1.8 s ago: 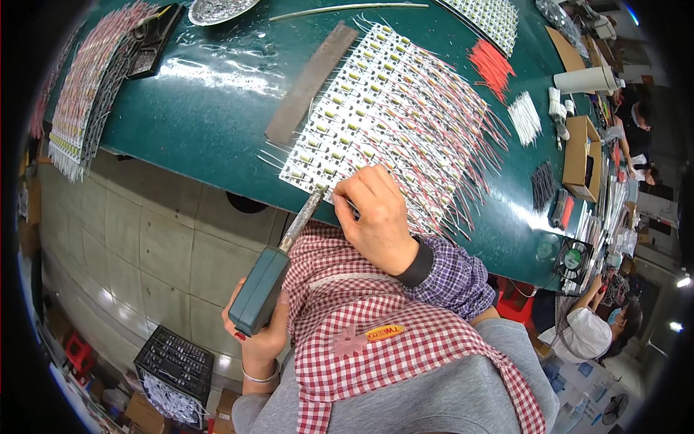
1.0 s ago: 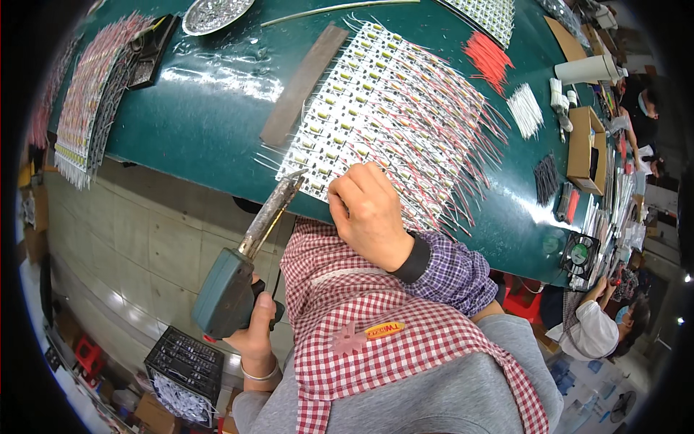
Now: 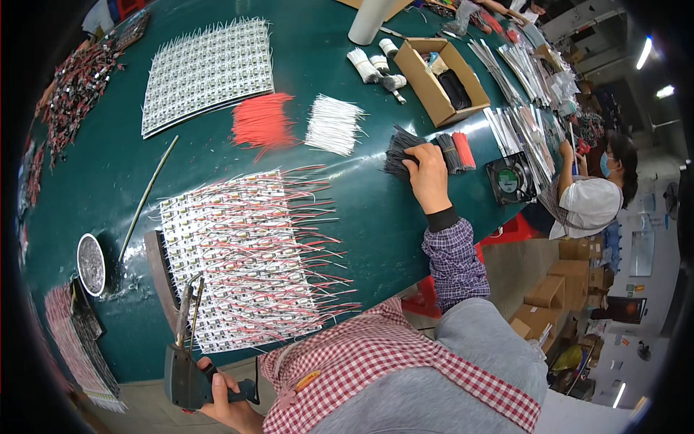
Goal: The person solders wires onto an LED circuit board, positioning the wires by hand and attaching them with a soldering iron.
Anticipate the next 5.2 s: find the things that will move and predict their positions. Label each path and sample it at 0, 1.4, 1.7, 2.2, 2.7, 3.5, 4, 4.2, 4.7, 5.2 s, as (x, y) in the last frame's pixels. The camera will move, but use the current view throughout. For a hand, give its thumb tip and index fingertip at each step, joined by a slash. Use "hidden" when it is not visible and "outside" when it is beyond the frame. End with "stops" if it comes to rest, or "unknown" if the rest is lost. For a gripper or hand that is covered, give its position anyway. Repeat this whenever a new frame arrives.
green soldering gun: (186, 369) (153, 368) (140, 355) (148, 299) (171, 278) (171, 281) (179, 276) (164, 290) (147, 297) (177, 278)
small bunch of black wires: (406, 158) (375, 157) (349, 145) (201, 204) stops
left hand: (210, 371)/(198, 360) (186, 371)/(154, 354) (168, 358)/(140, 340) (173, 308)/(147, 292) (185, 286)/(175, 284) (185, 288)/(175, 284) (192, 288)/(180, 283) (186, 296)/(170, 290) (167, 309)/(152, 292) (195, 287)/(185, 282)
right hand: (407, 161)/(409, 153) (384, 161)/(384, 164) (354, 150)/(347, 150) (215, 206)/(202, 201) stops

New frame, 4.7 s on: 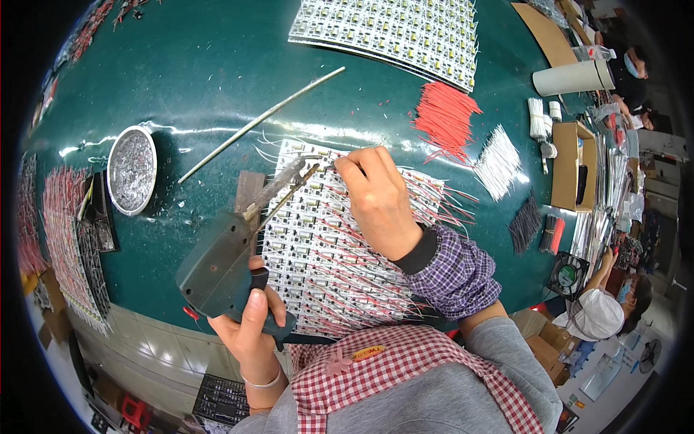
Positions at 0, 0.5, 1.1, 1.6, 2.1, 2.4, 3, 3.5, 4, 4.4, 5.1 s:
green soldering gun: (223, 260) (272, 244) (101, 290) (226, 284) (266, 272) (272, 267) (265, 270) (259, 279) (268, 283) (273, 282) (261, 296)
small bunch of black wires: (334, 165) (335, 165) (331, 165) (337, 177) (330, 185) (331, 185) (330, 184) (336, 189) (328, 200) (328, 200) (328, 210)
left hand: (257, 290)/(229, 253) (297, 267)/(280, 252) (137, 280)/(125, 276) (264, 295)/(234, 272) (290, 290)/(272, 273) (296, 285)/(282, 275) (291, 287)/(277, 278) (287, 296)/(263, 272) (293, 300)/(278, 289) (295, 299)/(282, 290) (288, 311)/(266, 289)
right hand: (355, 182)/(344, 164) (354, 183)/(342, 163) (356, 182)/(345, 164) (357, 193)/(347, 173) (351, 195)/(338, 180) (352, 196)/(337, 181) (352, 196)/(337, 181) (351, 202)/(341, 186) (348, 210)/(334, 195) (349, 210)/(334, 194) (348, 224)/(336, 205)

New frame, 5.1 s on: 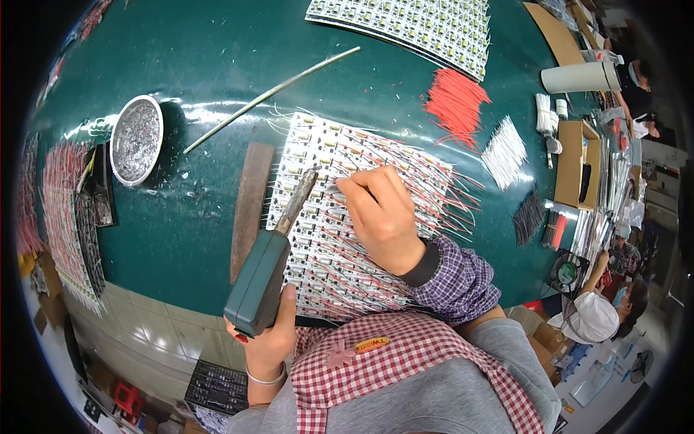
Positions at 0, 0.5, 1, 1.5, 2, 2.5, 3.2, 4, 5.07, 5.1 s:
green soldering gun: (261, 273) (271, 277) (274, 275) (262, 284) (271, 274) (255, 284) (268, 286) (261, 293) (271, 299) (271, 299)
small bunch of black wires: (336, 187) (332, 194) (331, 194) (333, 194) (332, 193) (332, 192) (328, 209) (328, 208) (323, 223) (323, 223)
left hand: (288, 290)/(267, 266) (294, 291)/(281, 284) (294, 290)/(282, 281) (287, 299)/(267, 278) (295, 293)/(284, 288) (282, 299)/(260, 277) (292, 302)/(277, 292) (286, 309)/(263, 290) (291, 314)/(278, 306) (290, 314)/(278, 306)
right hand: (355, 203)/(345, 181) (352, 208)/(340, 188) (352, 204)/(338, 189) (353, 205)/(339, 188) (352, 207)/(339, 187) (352, 207)/(340, 189) (349, 222)/(335, 203) (349, 220)/(336, 203) (342, 229)/(328, 219) (342, 229)/(328, 220)

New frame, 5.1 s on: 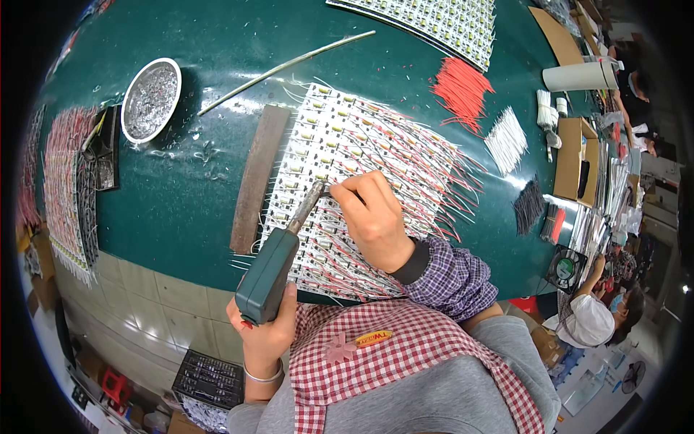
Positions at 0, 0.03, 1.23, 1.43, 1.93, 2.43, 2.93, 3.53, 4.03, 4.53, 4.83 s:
green soldering gun: (271, 268) (271, 268) (264, 284) (268, 281) (261, 284) (257, 288) (257, 296) (266, 293) (255, 302) (257, 310) (263, 308)
small bunch of black wires: (330, 192) (330, 192) (327, 205) (327, 205) (325, 204) (328, 205) (323, 220) (321, 220) (321, 218) (319, 234) (317, 233)
left hand: (290, 285)/(278, 276) (290, 285)/(278, 275) (287, 297)/(272, 289) (289, 298)/(274, 289) (285, 300)/(271, 293) (282, 302)/(267, 293) (282, 308)/(265, 294) (285, 308)/(275, 301) (280, 313)/(266, 303) (280, 321)/(264, 311) (283, 320)/(272, 313)
right hand: (348, 201)/(336, 188) (348, 201)/(336, 188) (348, 220)/(335, 202) (348, 219)/(334, 201) (346, 219)/(333, 200) (347, 220)/(334, 202) (339, 228)/(328, 219) (340, 230)/(327, 218) (340, 228)/(327, 217) (338, 247)/(326, 232) (337, 247)/(324, 233)

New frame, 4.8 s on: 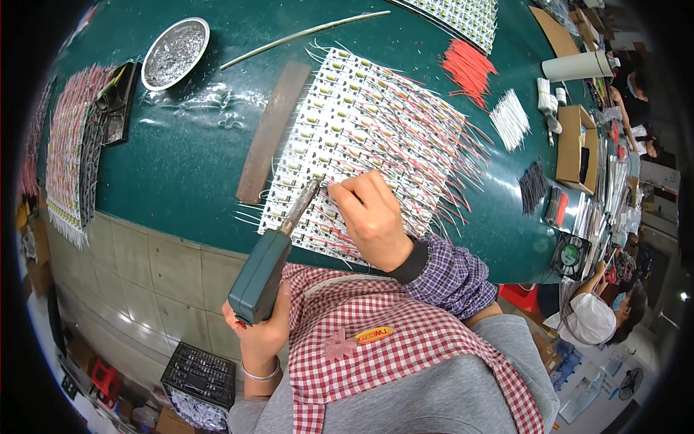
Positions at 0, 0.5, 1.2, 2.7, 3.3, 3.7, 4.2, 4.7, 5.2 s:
green soldering gun: (264, 269) (266, 263) (250, 276) (260, 280) (247, 286) (247, 286) (252, 292) (260, 289) (247, 298)
small bunch of black wires: (327, 190) (326, 189) (328, 195) (324, 203) (323, 201) (323, 201) (317, 218) stops
left hand: (285, 284)/(273, 275) (284, 282)/(273, 273) (273, 291)/(252, 269) (281, 296)/(268, 287) (273, 300)/(257, 286) (275, 301)/(259, 287) (275, 308)/(254, 288) (281, 305)/(269, 297) (272, 310)/(253, 293)
right hand: (347, 207)/(335, 188) (345, 202)/(333, 188) (349, 207)/(334, 191) (341, 213)/(329, 202) (341, 213)/(328, 202) (342, 217)/(331, 203) (335, 226)/(323, 217) stops

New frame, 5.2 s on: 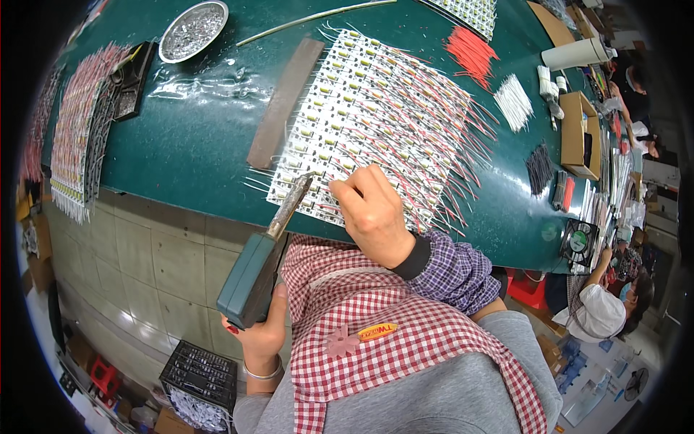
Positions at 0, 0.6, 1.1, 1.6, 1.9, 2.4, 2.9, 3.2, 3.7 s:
green soldering gun: (252, 273) (260, 279) (263, 276) (253, 284) (243, 290) (257, 292) (260, 289) (259, 290) (215, 277)
small bunch of black wires: (329, 186) (325, 201) (325, 200) (326, 201) (356, 233) (323, 218) (319, 217) (321, 218) hidden
left hand: (277, 287)/(258, 268) (283, 295)/(266, 283) (284, 295)/(272, 285) (278, 298)/(261, 285) (272, 300)/(255, 289) (278, 307)/(263, 294) (281, 303)/(268, 295) (282, 305)/(268, 295) (250, 288)/(222, 264)
right hand: (344, 194)/(335, 185) (338, 205)/(331, 199) (338, 206)/(333, 199) (340, 208)/(334, 202) (369, 236)/(363, 232) (332, 222)/(329, 218) stops

